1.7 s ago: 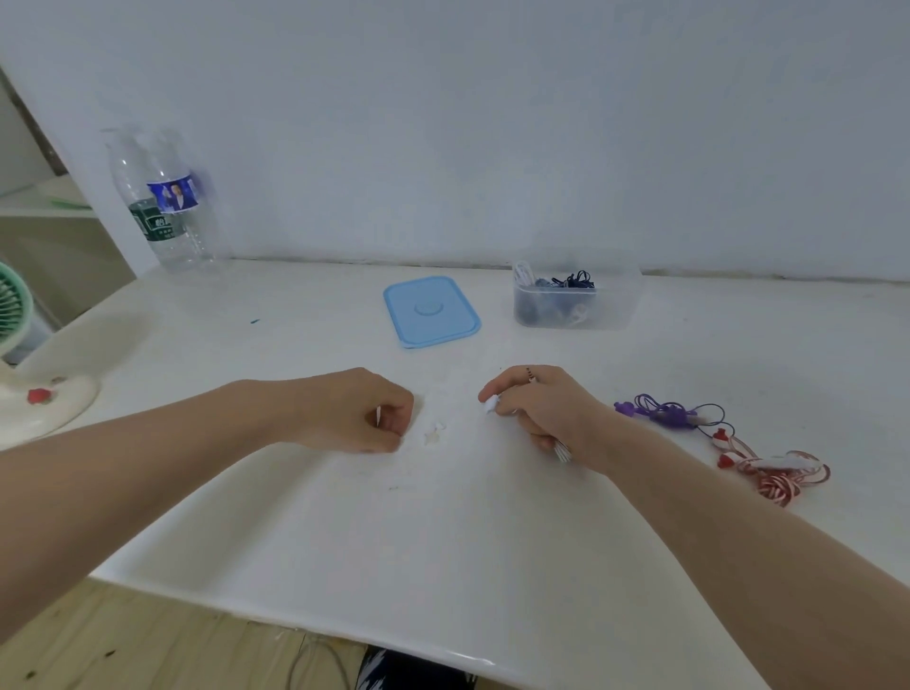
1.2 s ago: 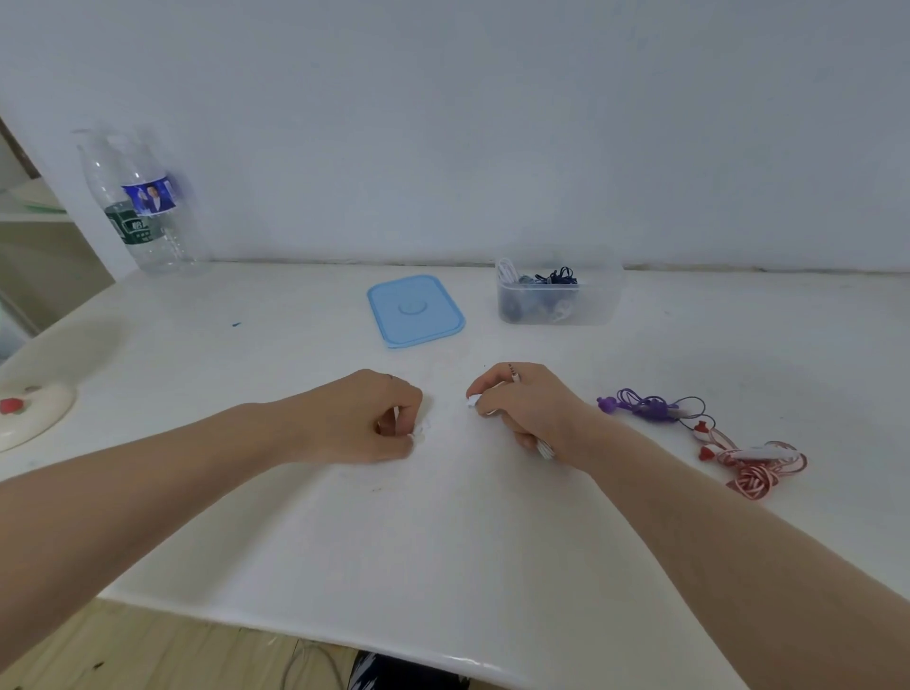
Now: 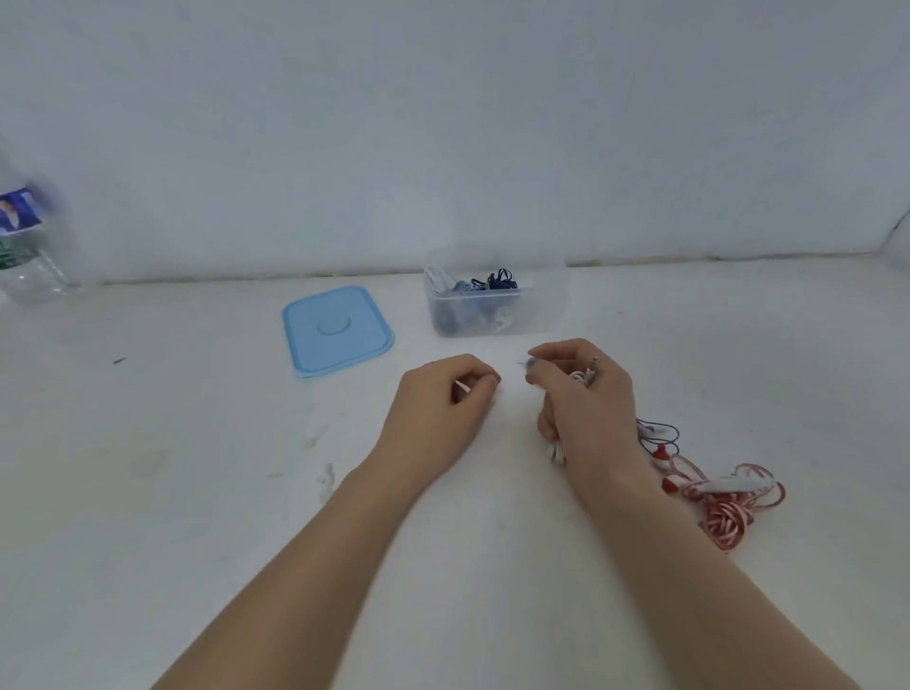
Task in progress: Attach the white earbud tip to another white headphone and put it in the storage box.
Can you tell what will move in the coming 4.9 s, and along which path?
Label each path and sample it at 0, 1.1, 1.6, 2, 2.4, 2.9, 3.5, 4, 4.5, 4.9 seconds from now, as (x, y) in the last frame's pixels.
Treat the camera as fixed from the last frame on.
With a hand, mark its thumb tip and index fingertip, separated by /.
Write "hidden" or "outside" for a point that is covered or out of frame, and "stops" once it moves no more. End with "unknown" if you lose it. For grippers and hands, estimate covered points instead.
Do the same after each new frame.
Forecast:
white earbud tip: (498, 381) (491, 371) (494, 370) (502, 368) (507, 366) (508, 357) (500, 361) (505, 368) stops
left hand: (486, 381)/(501, 388) (489, 379)/(500, 369) (492, 378)/(501, 366) (495, 368)/(502, 363) (495, 368)/(504, 358) (491, 355)/(502, 348) (506, 370)/(504, 352) (511, 372)/(514, 361) (491, 389)/(503, 390) (500, 372)/(503, 371)
right hand: (533, 365)/(533, 360) (512, 364)/(510, 361) (510, 363)/(510, 363) (515, 371)/(511, 366) (523, 368)/(528, 361) (524, 362)/(525, 358) (527, 353)/(515, 356) (518, 361)/(508, 369) (526, 366)/(519, 363) (523, 366)/(519, 365)

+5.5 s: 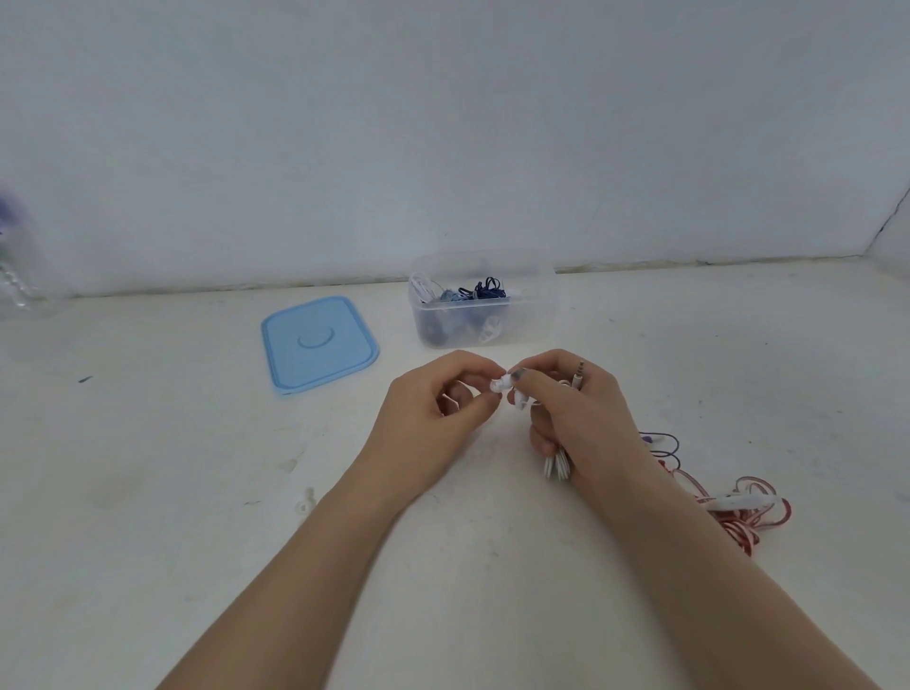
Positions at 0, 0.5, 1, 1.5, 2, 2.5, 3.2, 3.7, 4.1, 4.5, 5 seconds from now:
white wired earphones: (552, 430) (560, 430) (565, 430) (563, 431) (565, 432) (565, 432) (544, 418) (495, 263) (499, 286) stops
purple wired earphones: (654, 444) (654, 444) (654, 444) (654, 444) (654, 444) (654, 444) (654, 444) (654, 444) (654, 444) (619, 438) (547, 480)
white earbud tip: (496, 386) (505, 387) (506, 390) (505, 388) (505, 388) (505, 383) (496, 359) hidden hidden hidden hidden
left hand: (493, 392)/(507, 383) (499, 400)/(507, 387) (498, 403)/(503, 389) (505, 392)/(504, 391) (502, 389)/(505, 387) (497, 381)/(505, 384) (481, 359)/(491, 359) (461, 255)/(467, 254) (466, 270)/(476, 264) (402, 401)/(402, 396) (240, 465)/(263, 455)
right hand: (509, 383)/(510, 385) (514, 385)/(513, 390) (518, 384)/(527, 399) (515, 384)/(526, 398) (515, 387)/(524, 400) (513, 379)/(514, 395) (505, 356)/(505, 368) (479, 229)/(472, 240) (539, 234)/(528, 242) (588, 438)/(574, 401) (516, 424)/(520, 402)

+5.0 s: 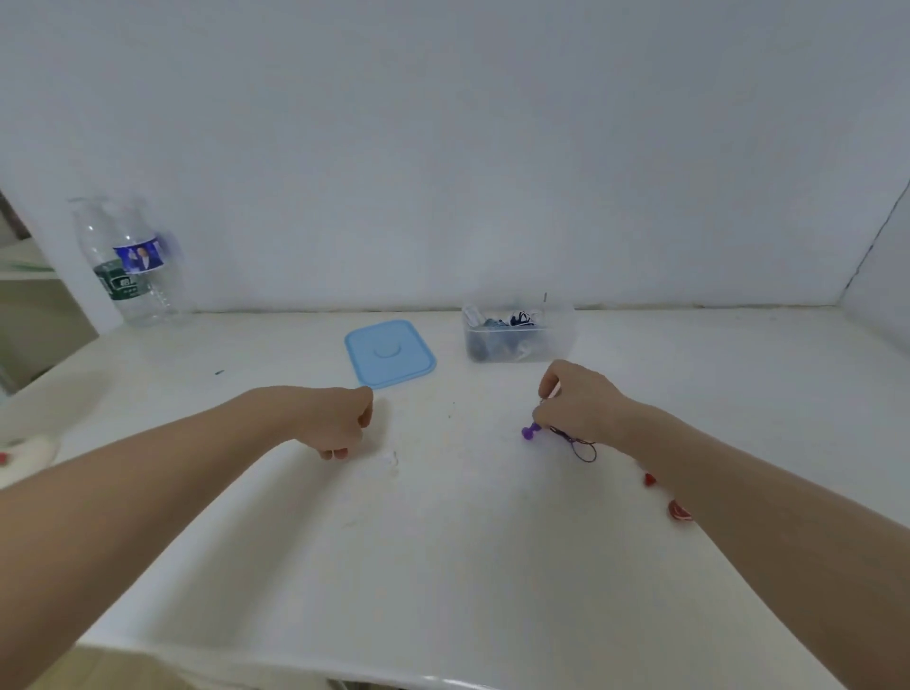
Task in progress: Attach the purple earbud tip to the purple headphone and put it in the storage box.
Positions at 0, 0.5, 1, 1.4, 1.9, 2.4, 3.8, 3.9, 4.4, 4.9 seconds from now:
purple wired earphones: (560, 434) (480, 452) (466, 465) (466, 461) (467, 460) (498, 420) (545, 391) (545, 391) (561, 410) (561, 416)
translucent pale purple earbud tip: hidden hidden hidden hidden hidden (423, 406) (488, 439) (493, 442) (519, 405) (517, 400)
left hand: (345, 431)/(357, 428) (408, 477)/(369, 475) (374, 459)/(364, 464) (348, 433)/(340, 435) (363, 435)/(366, 435) (418, 409)/(416, 415) (485, 451)/(498, 431) (479, 448)/(497, 439) (512, 407)/(513, 404) (512, 403)/(507, 401)
right hand: (539, 414)/(543, 400) (478, 452)/(474, 437) (470, 463)/(466, 454) (469, 460)/(465, 452) (467, 452)/(465, 446) (506, 402)/(493, 411) (549, 382)/(537, 378) (548, 383)/(535, 379) (547, 381)/(534, 370) (537, 392)/(524, 385)

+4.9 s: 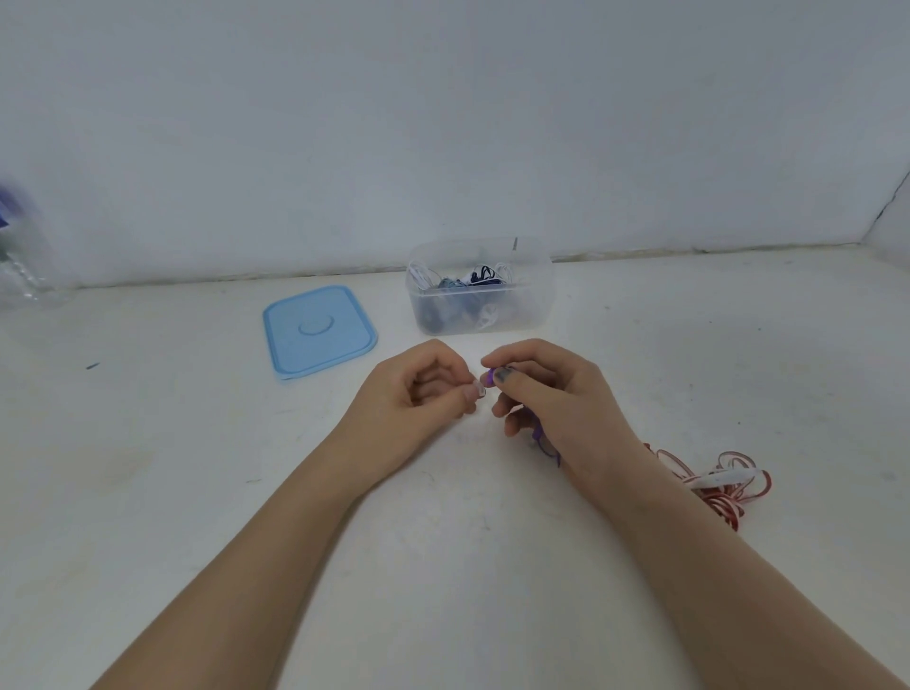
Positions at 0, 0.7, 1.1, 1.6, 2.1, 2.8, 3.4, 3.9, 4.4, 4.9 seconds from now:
purple wired earphones: (535, 423) (534, 419) (518, 416) (517, 417) (524, 417) (530, 415) (529, 413) (529, 412) (513, 413) (518, 416)
left hand: (472, 391)/(465, 388) (463, 388)/(460, 384) (463, 388)/(461, 383) (467, 390)/(465, 381) (474, 387)/(479, 372) stops
right hand: (504, 376)/(485, 368) (505, 376)/(506, 377) (497, 379)/(509, 386) (496, 375)/(484, 365) (494, 380)/(491, 373) (495, 385)/(505, 384) (492, 381)/(503, 377) (491, 377)/(504, 377) (485, 376)/(487, 369) (486, 375)/(484, 368)

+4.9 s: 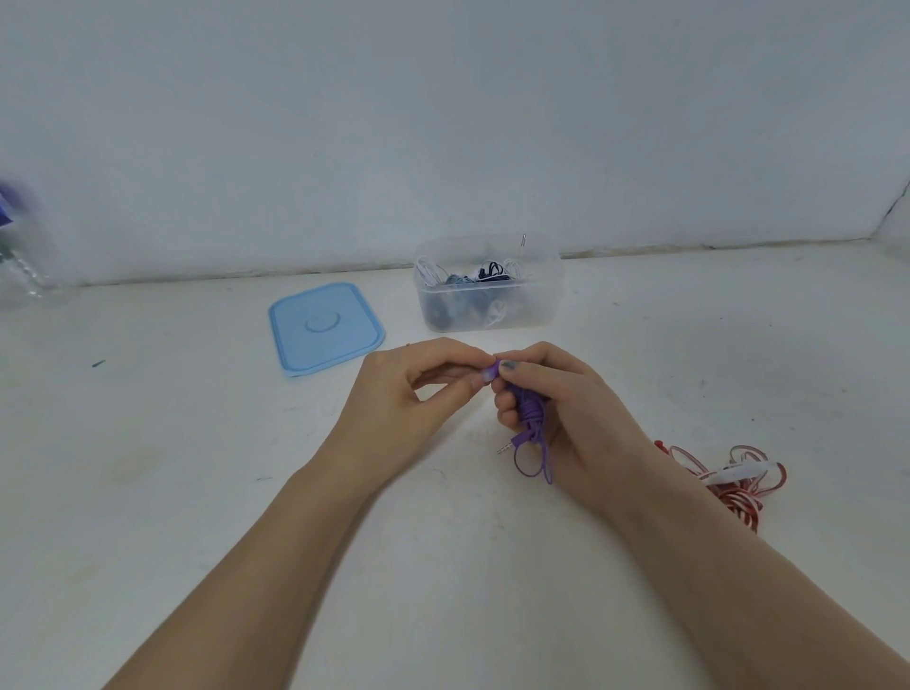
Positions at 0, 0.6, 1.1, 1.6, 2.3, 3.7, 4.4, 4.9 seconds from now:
right hand: (498, 372)/(496, 365) (497, 368)/(497, 365) (496, 368)/(501, 368) (499, 368)/(497, 364) (495, 366)/(492, 370) (495, 352)/(489, 368) (492, 355)/(489, 365) (500, 355)/(497, 369)

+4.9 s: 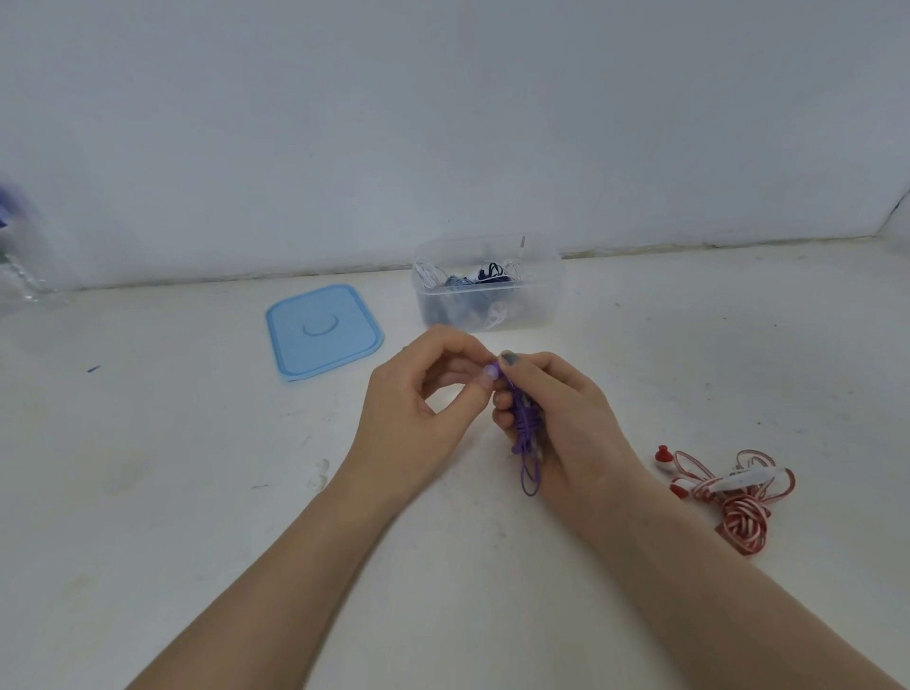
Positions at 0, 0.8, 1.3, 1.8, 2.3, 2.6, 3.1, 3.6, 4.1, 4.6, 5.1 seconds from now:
purple wired earphones: (525, 423) (526, 426) (521, 429) (518, 431) (523, 425) (519, 426) (515, 428) (525, 428) (527, 428) (531, 411) (541, 400)
right hand: (500, 359)/(497, 373) (493, 360)/(496, 378) (496, 360)/(491, 376) (492, 366)/(479, 375) (492, 371)/(481, 369) (492, 372)/(476, 371) (492, 369)/(473, 374) (494, 369)/(486, 374) (498, 361)/(499, 378) (509, 367)/(487, 359) (537, 353)/(522, 342)

